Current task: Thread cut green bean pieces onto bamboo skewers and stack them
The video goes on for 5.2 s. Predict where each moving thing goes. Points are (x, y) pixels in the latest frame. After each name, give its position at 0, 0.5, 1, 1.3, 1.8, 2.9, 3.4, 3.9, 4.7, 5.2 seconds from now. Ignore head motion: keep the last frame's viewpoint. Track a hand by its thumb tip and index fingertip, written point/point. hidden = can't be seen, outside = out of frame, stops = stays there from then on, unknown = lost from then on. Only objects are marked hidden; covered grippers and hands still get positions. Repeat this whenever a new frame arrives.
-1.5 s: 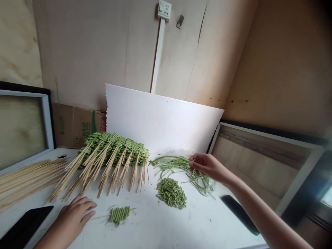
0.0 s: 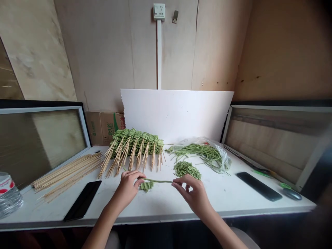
long green bean: (157, 181) (150, 188) (151, 190) (149, 192) (143, 192) (149, 189) (151, 189) (146, 189) (147, 185) (151, 189)
left hand: (144, 179)/(146, 179) (161, 188)/(166, 190) (166, 192)/(168, 188) (168, 192)/(170, 194) (163, 193)/(170, 201) (161, 185)/(162, 177) (162, 188)/(165, 187) (160, 190)/(165, 197) (158, 183)/(163, 182) (164, 190)/(165, 186)
right hand: (175, 183)/(173, 183) (171, 189)/(170, 187) (172, 190)/(170, 191) (172, 191)/(171, 194) (171, 193)/(172, 198) (168, 184)/(164, 181) (167, 189)/(168, 186) (165, 190)/(166, 194) (177, 175)/(174, 183) (167, 189)/(165, 188)

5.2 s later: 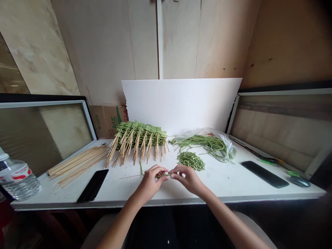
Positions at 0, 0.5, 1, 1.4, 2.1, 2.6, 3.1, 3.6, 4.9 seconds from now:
left hand: (168, 176)/(169, 172) (169, 176)/(171, 175) (166, 180)/(173, 185) (164, 171)/(168, 170) (168, 177)/(169, 170) (166, 176)/(168, 175) (163, 178)/(169, 183) (160, 173)/(166, 175) (165, 174)/(168, 174)
right hand: (171, 175)/(169, 174) (169, 178)/(170, 177) (171, 182)/(170, 183) (178, 169)/(178, 171) (178, 167)/(176, 172) (171, 175)/(170, 174) (170, 176)/(169, 180) (177, 167)/(178, 168) (171, 175)/(170, 171)

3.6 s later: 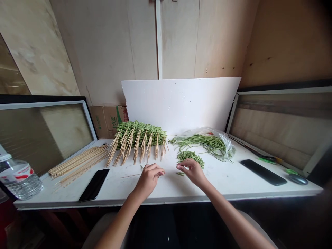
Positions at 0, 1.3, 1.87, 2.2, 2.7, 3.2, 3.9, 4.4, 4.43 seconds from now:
long green bean: (152, 172) (157, 173) (152, 173) (151, 169) (148, 171) (150, 171) (157, 174) stops
left hand: (160, 172)/(166, 174) (164, 173)/(168, 173) (164, 175)/(169, 177) (163, 176)/(168, 183) (160, 172)/(169, 169) (165, 176)/(170, 169) (167, 176)/(170, 175) (165, 178)/(170, 186) (165, 178)/(170, 186)
right hand: (177, 166)/(178, 167) (170, 174)/(170, 170) (170, 175)/(169, 176) (169, 178)/(169, 182) (180, 167)/(181, 172) (176, 170)/(173, 169) (170, 175)/(170, 176) (169, 179)/(170, 182) (169, 179)/(170, 182)

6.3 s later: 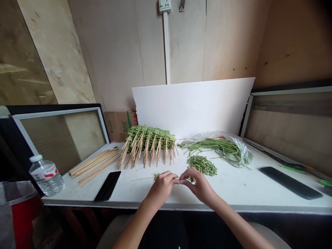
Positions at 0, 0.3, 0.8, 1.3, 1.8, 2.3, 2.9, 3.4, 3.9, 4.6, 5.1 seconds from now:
long green bean: (173, 180) (176, 182) (170, 183) (170, 179) (174, 181) (176, 180) (167, 181) (172, 180) (177, 177) (179, 182) (163, 177)
left hand: (176, 180)/(181, 179) (174, 182)/(182, 185) (177, 183)/(182, 187) (175, 178)/(181, 177) (179, 182)/(182, 175) (173, 180)/(181, 180) (172, 180)/(179, 183) (178, 183)/(180, 173) (176, 179)/(179, 176) (178, 181)/(181, 184) (173, 176)/(174, 180)
right hand: (180, 180)/(180, 181) (180, 180)/(181, 184) (183, 182)/(183, 184) (192, 171)/(196, 180) (181, 182)/(179, 181) (180, 182)/(179, 181) (186, 177)/(186, 179) (187, 173)/(187, 175) (183, 175)/(182, 176) (181, 181)/(181, 183) (189, 174)/(190, 176)

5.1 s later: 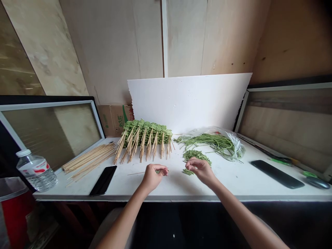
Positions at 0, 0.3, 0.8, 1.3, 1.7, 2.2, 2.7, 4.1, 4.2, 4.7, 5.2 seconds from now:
bamboo skewer partly threaded with bean pieces: (152, 170) (152, 170) (152, 170) (152, 170) (152, 170) (152, 170) (157, 171) (180, 159) stops
long green bean: (159, 171) (165, 171) (168, 173) (172, 173) (172, 173) (175, 172) (184, 161) (191, 155) stops
left hand: (169, 169)/(170, 173) (171, 166)/(171, 169) (171, 167)/(173, 173) (173, 170)/(173, 171) (173, 170)/(172, 170) (177, 173)/(177, 172) (141, 172)/(141, 173) (157, 163)/(158, 166) (157, 163)/(159, 166) stops
right hand: (185, 167)/(185, 169) (188, 165)/(185, 165) (187, 165)/(187, 165) (188, 165)/(186, 161) (184, 172)/(183, 171) (177, 173)/(175, 173) (186, 162)/(184, 161) (199, 153)/(195, 152) (198, 152)/(195, 152) (198, 153)/(195, 153) (194, 156)/(192, 156)

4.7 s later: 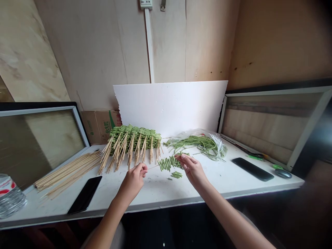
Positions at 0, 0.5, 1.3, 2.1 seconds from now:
bamboo skewer partly threaded with bean pieces: (166, 164) (167, 165) (159, 160) (163, 163)
long green bean: (177, 159) (177, 161) (167, 156) (171, 159)
short green bean piece: (177, 174) (177, 174) (174, 176) (175, 160)
right hand: (183, 156)/(180, 156) (179, 159)/(178, 159) (169, 178)/(169, 180) (181, 156)/(178, 156)

